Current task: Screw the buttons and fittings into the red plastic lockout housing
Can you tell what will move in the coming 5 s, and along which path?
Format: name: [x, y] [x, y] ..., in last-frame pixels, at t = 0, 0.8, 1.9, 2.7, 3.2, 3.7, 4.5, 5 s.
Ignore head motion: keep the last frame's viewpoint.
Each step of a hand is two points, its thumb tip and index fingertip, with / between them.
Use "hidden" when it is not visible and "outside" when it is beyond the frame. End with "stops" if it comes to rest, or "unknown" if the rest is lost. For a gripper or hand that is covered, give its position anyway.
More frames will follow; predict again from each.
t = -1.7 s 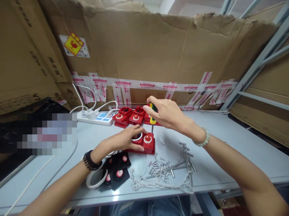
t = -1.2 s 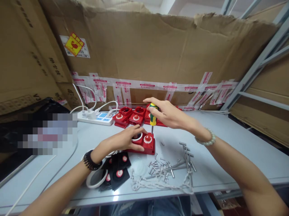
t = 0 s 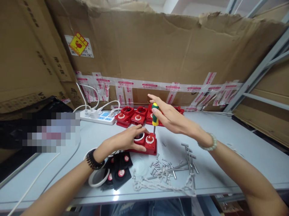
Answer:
green and yellow screwdriver: [155, 118] [156, 118] [157, 117] [155, 118] [158, 117] [157, 119] [187, 143] [184, 142]
right hand: [153, 109]/[147, 96] [152, 109]/[151, 99] [151, 105]/[158, 106] [153, 110]/[150, 100] [153, 103]/[161, 108] [152, 113]/[156, 111] [192, 136]/[192, 138] [188, 136]/[187, 138]

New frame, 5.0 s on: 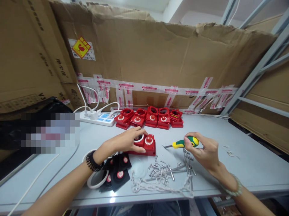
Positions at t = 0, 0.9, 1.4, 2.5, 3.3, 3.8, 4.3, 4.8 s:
green and yellow screwdriver: [182, 143] [170, 138] [173, 137] [170, 140] [159, 132] [156, 129] [153, 129] [153, 129]
small silver screw: [164, 147] [149, 146] [151, 144] [153, 147] [153, 147] [152, 147] hidden hidden
right hand: [186, 138]/[185, 140] [173, 130]/[174, 131] [176, 129]/[177, 130] [172, 132]/[174, 134] [150, 120]/[164, 126] [153, 117]/[153, 117] [152, 119]/[145, 112] [151, 120]/[145, 117]

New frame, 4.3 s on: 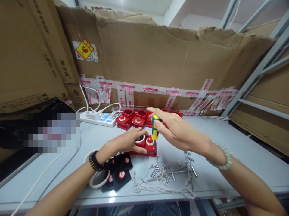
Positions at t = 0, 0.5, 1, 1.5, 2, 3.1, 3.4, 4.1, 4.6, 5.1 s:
green and yellow screwdriver: [155, 130] [156, 130] [159, 129] [157, 132] [157, 132] [157, 129] [161, 128] [161, 133] [161, 130] [161, 130]
right hand: [154, 120]/[147, 112] [153, 121]/[147, 117] [156, 118]/[154, 119] [152, 128]/[150, 122] [152, 129]/[149, 123] [158, 121]/[151, 107] [158, 115]/[163, 116] [162, 128]/[151, 116] [161, 123]/[157, 115] [155, 122]/[159, 117]

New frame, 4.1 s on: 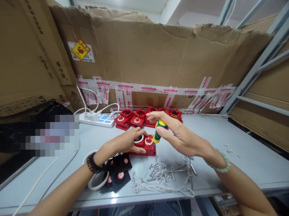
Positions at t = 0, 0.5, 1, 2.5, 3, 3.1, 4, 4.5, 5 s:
green and yellow screwdriver: [158, 133] [158, 130] [159, 130] [159, 127] [157, 127] [159, 127] [192, 129] [182, 136] [180, 153]
red plastic lockout housing: [144, 145] [144, 145] [144, 145] [144, 144] [144, 144] [143, 145] [139, 136] [141, 135] [142, 135]
left hand: [145, 152]/[148, 137] [145, 152]/[148, 137] [145, 152]/[148, 138] [146, 152]/[149, 136] [145, 152]/[149, 132] [144, 153]/[148, 129] [144, 141]/[142, 115] [145, 143]/[144, 121] [145, 143]/[143, 121]
right hand: [158, 128]/[148, 116] [158, 122]/[155, 115] [152, 121]/[156, 117] [155, 125]/[156, 119] [148, 124]/[153, 120] [151, 121]/[157, 118] [185, 117]/[187, 115] [175, 125]/[181, 129] [171, 155]/[167, 155]

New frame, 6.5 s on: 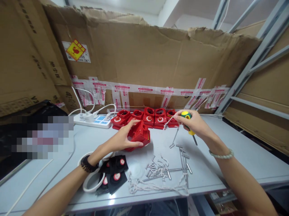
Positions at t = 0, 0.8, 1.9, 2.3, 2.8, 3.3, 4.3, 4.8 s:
green and yellow screwdriver: [190, 127] [171, 124] [173, 130] [166, 133] [171, 132] [177, 125] [174, 118] [174, 118]
small metal hammer with white cord: [175, 138] [160, 140] [166, 139] [166, 139] [166, 139] [166, 139] [159, 144] [158, 145]
small silver screw: hidden hidden [158, 147] [157, 146] [160, 146] [157, 136] [151, 124] [153, 123]
right hand: [173, 116]/[175, 119] [157, 122]/[157, 125] [174, 116]/[177, 126] [166, 122]/[169, 130] [171, 120]/[174, 129] [186, 112]/[184, 120] [188, 106]/[183, 114] [187, 107]/[182, 113]

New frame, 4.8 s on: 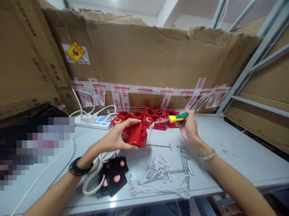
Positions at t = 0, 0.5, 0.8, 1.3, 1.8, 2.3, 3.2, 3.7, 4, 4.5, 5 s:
green and yellow screwdriver: [174, 118] [171, 118] [169, 119] [170, 119] [172, 119] [170, 120] [171, 121] [172, 121] [172, 121] [173, 121] [177, 119]
red plastic lockout housing: [135, 136] [135, 138] [135, 138] [134, 138] [135, 139] [135, 139] [136, 142] [135, 141] stops
small silver screw: [153, 124] [148, 122] [146, 123] [146, 123] [146, 124] stops
left hand: [137, 147]/[141, 123] [137, 150]/[147, 134] [138, 148]/[149, 130] [137, 147]/[147, 125] [137, 148]/[148, 127] [137, 149]/[148, 129] [136, 152]/[149, 134] [137, 151]/[150, 131] [136, 150]/[149, 130] [137, 149]/[149, 129] [136, 148]/[148, 127]
right hand: [186, 107]/[182, 114] [182, 108]/[180, 114] [180, 110]/[177, 116] [183, 109]/[179, 115] [187, 108]/[182, 115] [185, 109]/[180, 116] [188, 110]/[181, 116] [188, 109]/[181, 116] [188, 110]/[182, 117] [189, 109]/[182, 116] [193, 107]/[186, 115]

